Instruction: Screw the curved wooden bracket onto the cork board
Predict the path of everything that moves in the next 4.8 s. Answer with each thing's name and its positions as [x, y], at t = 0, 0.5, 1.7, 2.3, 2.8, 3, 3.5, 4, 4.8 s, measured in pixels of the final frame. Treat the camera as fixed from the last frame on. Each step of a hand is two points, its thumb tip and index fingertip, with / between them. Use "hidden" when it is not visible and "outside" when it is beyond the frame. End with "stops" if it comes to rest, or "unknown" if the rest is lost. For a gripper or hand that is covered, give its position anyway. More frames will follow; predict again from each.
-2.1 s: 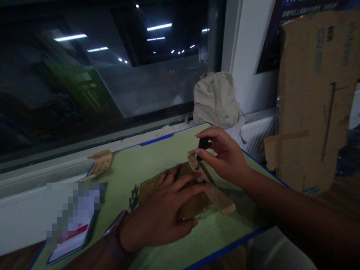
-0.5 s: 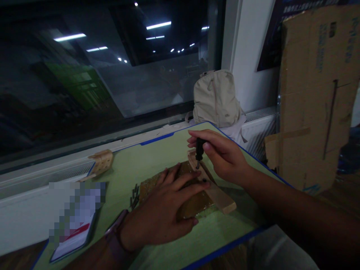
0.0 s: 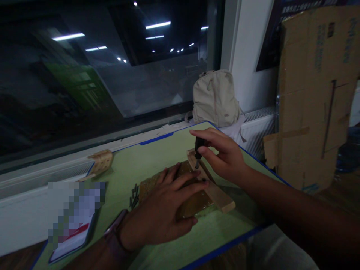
left hand: [195, 219]/[209, 185] [194, 219]/[209, 185] [194, 221]/[202, 184] stops
right hand: [197, 148]/[186, 134] [193, 148]/[192, 138] [192, 151]/[188, 140] [194, 149]/[191, 134] [196, 146]/[188, 136] [193, 149]/[194, 138] [194, 150]/[192, 137] [198, 146]/[188, 135] [193, 149]/[195, 136]

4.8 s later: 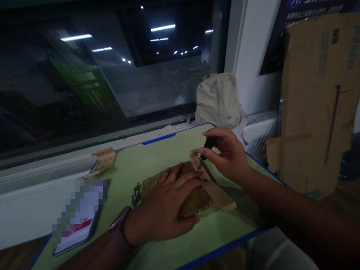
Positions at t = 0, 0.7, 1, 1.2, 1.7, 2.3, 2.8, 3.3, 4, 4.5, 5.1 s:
black-handled screwdriver: [206, 149] [200, 152] [200, 149] [205, 148] [201, 150] [201, 148] [204, 147] [201, 147] [199, 149] [200, 148] [198, 153]
left hand: [197, 219]/[205, 183] [194, 222]/[205, 184] [200, 228]/[207, 184] [200, 223]/[207, 183] [205, 210]/[207, 184] [200, 192]/[207, 180] [203, 215]/[209, 180] [195, 217]/[207, 183] stops
right hand: [196, 149]/[199, 136] [202, 147]/[193, 139] [203, 144]/[194, 133] [199, 144]/[201, 134] [202, 141]/[198, 133] [207, 137]/[200, 131] [209, 137]/[206, 133] [204, 139]/[204, 132] [198, 147]/[200, 135] [200, 145]/[200, 135] [202, 149]/[193, 139]

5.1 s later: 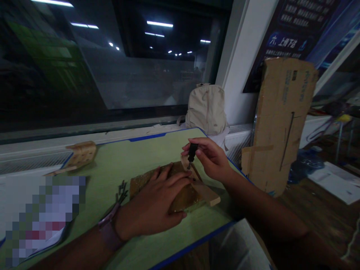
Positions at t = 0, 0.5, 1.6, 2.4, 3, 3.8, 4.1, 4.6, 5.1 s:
left hand: [181, 213]/[193, 181] [183, 213]/[193, 182] [182, 216]/[192, 182] [184, 215]/[194, 182] [189, 216]/[195, 180] [189, 217]/[194, 180] [188, 217]/[194, 180] [184, 216]/[193, 183] [184, 216]/[192, 182]
right hand: [195, 152]/[188, 142] [196, 152]/[188, 137] [200, 147]/[189, 136] [198, 155]/[183, 142] [200, 145]/[191, 133] [197, 149]/[194, 141] [195, 144]/[199, 138] [194, 149]/[197, 139] [197, 149]/[190, 139]

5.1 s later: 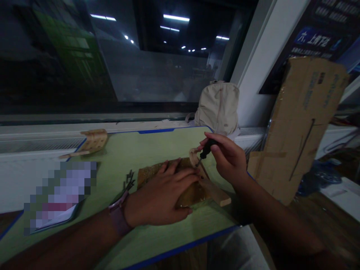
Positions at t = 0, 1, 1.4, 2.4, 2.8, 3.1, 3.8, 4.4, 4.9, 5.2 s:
right hand: [209, 146]/[204, 135] [213, 142]/[212, 139] [206, 145]/[215, 138] [209, 143]/[219, 137] [211, 149]/[206, 137] [200, 153]/[203, 139] [203, 154]/[204, 131] [205, 146]/[214, 138] [205, 151]/[216, 143] [210, 148]/[202, 138]

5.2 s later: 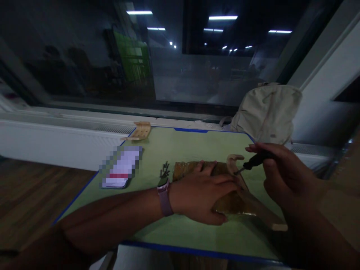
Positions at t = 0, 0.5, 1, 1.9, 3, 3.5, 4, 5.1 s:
black-handled screwdriver: [252, 162] [249, 159] [249, 154] [250, 155] [255, 158] [257, 156] stops
left hand: [227, 224]/[240, 190] [228, 223]/[240, 188] [228, 222]/[240, 189] [227, 222]/[239, 191] [223, 221]/[240, 189] [220, 216]/[237, 189] [221, 216]/[239, 191] [219, 220]/[237, 191]
right hand: [262, 159]/[254, 146] [261, 163]/[255, 141] [254, 155]/[256, 134] [256, 154]/[255, 139] [258, 152]/[265, 141] [271, 147]/[259, 139] [273, 146]/[261, 139] [267, 146]/[269, 145]

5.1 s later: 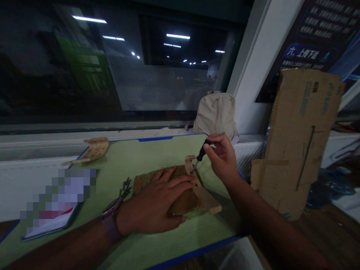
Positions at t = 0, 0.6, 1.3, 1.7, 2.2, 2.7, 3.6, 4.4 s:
black-handled screwdriver: [201, 154] [200, 155] [197, 157] [199, 155] [199, 158] [199, 158] [194, 162] [199, 160]
left hand: [181, 222]/[195, 188] [177, 222]/[196, 186] [179, 221]/[196, 189] [181, 223]/[195, 188] [183, 223]/[196, 188] [183, 224]/[196, 189] [189, 224]/[197, 186] [189, 224]/[196, 187]
right hand: [204, 145]/[208, 143] [205, 150]/[205, 146] [206, 151]/[202, 148] [204, 149]/[205, 144] [199, 157]/[204, 149] [199, 155]/[203, 147] [198, 162]/[198, 150] [198, 157]/[206, 147]

